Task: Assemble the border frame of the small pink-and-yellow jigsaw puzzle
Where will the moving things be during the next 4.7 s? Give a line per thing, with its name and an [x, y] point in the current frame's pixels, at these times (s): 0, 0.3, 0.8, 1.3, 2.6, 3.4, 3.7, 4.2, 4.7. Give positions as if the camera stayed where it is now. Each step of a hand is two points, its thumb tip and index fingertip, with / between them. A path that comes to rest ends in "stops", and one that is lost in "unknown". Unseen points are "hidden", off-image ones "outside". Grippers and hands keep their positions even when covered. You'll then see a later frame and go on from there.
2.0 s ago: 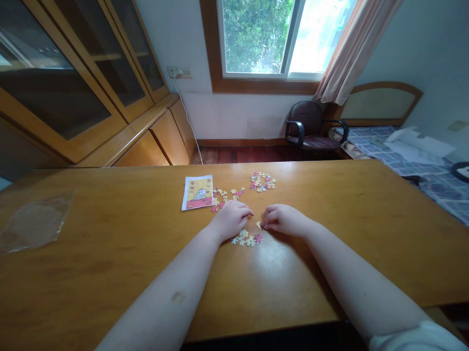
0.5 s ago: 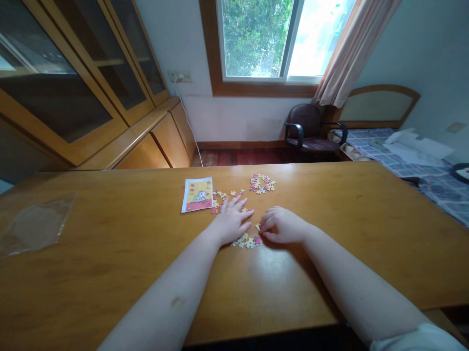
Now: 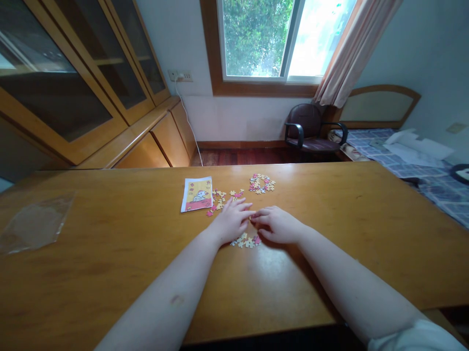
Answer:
pink puzzle piece: [257, 240] [257, 240] [257, 241] [259, 218] hidden hidden hidden hidden hidden
left hand: [247, 220]/[256, 214] [245, 217]/[251, 217] [241, 213]/[248, 211] [244, 221]/[255, 215] [238, 211]/[246, 207] [237, 211]/[245, 207] [237, 210]/[246, 207] [239, 211]/[247, 208] [254, 232]/[256, 233]
right hand: [261, 230]/[251, 226] [259, 242]/[255, 237] [260, 243]/[256, 242] [262, 218]/[262, 213] [260, 214]/[261, 201] [247, 238]/[239, 238] [255, 228]/[250, 227] [267, 209]/[264, 212] [272, 203]/[270, 205]

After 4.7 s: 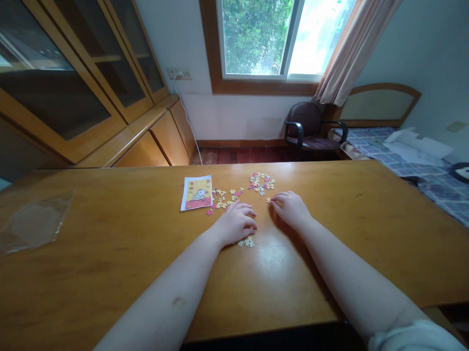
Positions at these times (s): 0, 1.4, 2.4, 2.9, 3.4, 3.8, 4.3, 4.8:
yellow puzzle piece: hidden [249, 241] [249, 241] [256, 227] [269, 202] [269, 202] [269, 202] hidden
left hand: [254, 231]/[256, 232] [244, 213]/[247, 213] [244, 216]/[255, 214] [243, 215]/[247, 217] [242, 208]/[247, 208] [241, 207]/[246, 208] [238, 204]/[242, 204] [248, 220]/[246, 198]
right hand: [272, 201]/[270, 203] [256, 222]/[257, 224] [257, 229]/[250, 227] [257, 227]/[255, 229] [244, 236]/[243, 231] [245, 228]/[246, 230] [242, 253]/[235, 249] [268, 201]/[267, 194]

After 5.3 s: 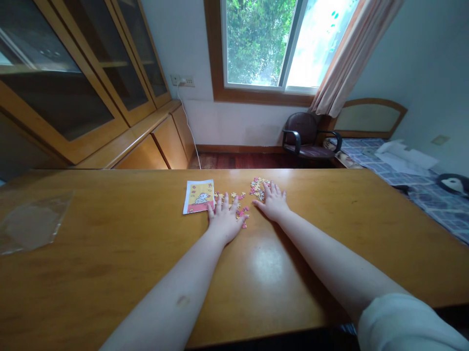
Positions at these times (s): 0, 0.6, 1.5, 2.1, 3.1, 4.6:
puzzle reference picture card: [199, 196] [199, 196] [188, 196] [193, 200] stops
pile of multicolored puzzle pieces: [262, 188] [258, 184] [258, 187] [258, 187] [258, 187] [246, 183]
pile of mostly yellow puzzle pieces: [231, 203] [227, 203] [222, 207] [237, 211] [251, 223] [250, 221]
left hand: [246, 215]/[237, 197] [243, 211]/[229, 199] [216, 206]/[199, 193] [239, 211]/[234, 196] [256, 228]/[253, 207] [246, 211]/[243, 202]
right hand: [253, 200]/[264, 183] [246, 187]/[250, 175] [225, 208]/[221, 196] [238, 215]/[237, 199] [252, 242]/[249, 212] [243, 188]/[245, 172]

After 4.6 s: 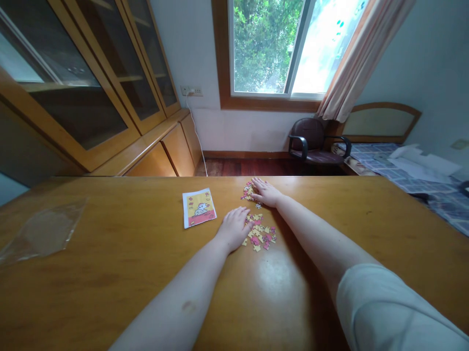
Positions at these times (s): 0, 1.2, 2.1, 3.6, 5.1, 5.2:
pink puzzle piece: hidden hidden [237, 233] [234, 247] stops
left hand: [253, 221]/[250, 211] [241, 213]/[244, 207] [237, 208]/[240, 207] [248, 303]/[248, 259] [290, 287]/[281, 251] [293, 274]/[282, 241]
right hand: [250, 196]/[252, 180] [272, 211]/[272, 202] [273, 211]/[266, 211] [269, 211]/[266, 212] stops

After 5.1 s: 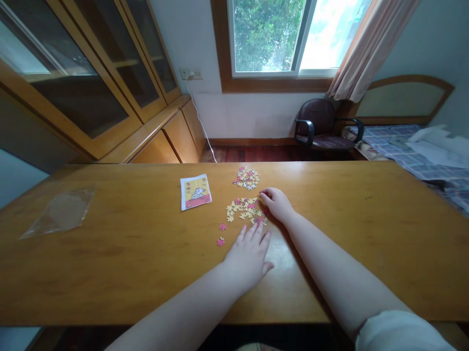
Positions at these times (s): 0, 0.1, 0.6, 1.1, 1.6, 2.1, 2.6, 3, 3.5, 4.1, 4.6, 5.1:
left hand: [274, 264]/[269, 232] [279, 252]/[271, 223] [258, 293]/[252, 251] [289, 241]/[278, 214] [273, 298]/[274, 257] [234, 207]/[238, 198] [208, 239]/[205, 221] [224, 265]/[222, 238] [216, 250]/[218, 226] [239, 232]/[239, 212] [248, 246]/[251, 226] [249, 256]/[248, 232]
right hand: [261, 194]/[259, 196] [261, 193]/[259, 195] [261, 192]/[259, 195] [273, 182]/[264, 189] [254, 205]/[249, 207] [263, 211]/[262, 208] [270, 233]/[283, 244] [262, 260]/[265, 254] [259, 258]/[257, 247] [252, 236]/[252, 213] [257, 223]/[253, 207] [257, 222]/[252, 210]

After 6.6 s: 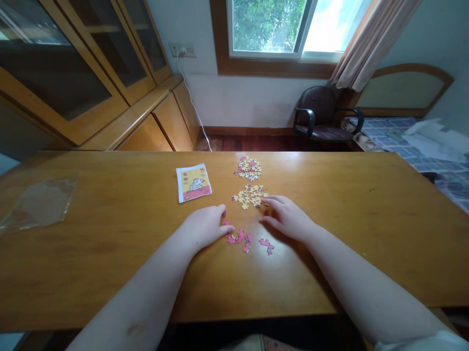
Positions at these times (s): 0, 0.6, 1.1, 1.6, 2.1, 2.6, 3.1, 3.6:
pink puzzle piece: hidden hidden [243, 233] [254, 232] [266, 218] stops
left hand: [231, 228]/[222, 221] [243, 245]/[239, 233] [243, 239]/[247, 236] [251, 233]/[249, 232] [237, 212]/[237, 214] [234, 210]/[235, 211] [233, 209]/[233, 211] [244, 229]/[247, 222]
right hand: [263, 218]/[260, 202] [259, 225]/[257, 223] [259, 224]/[256, 223] [256, 233]/[256, 233] [271, 218]/[275, 223] [267, 224]/[265, 221] [271, 223]/[270, 221] [270, 242]/[279, 238]

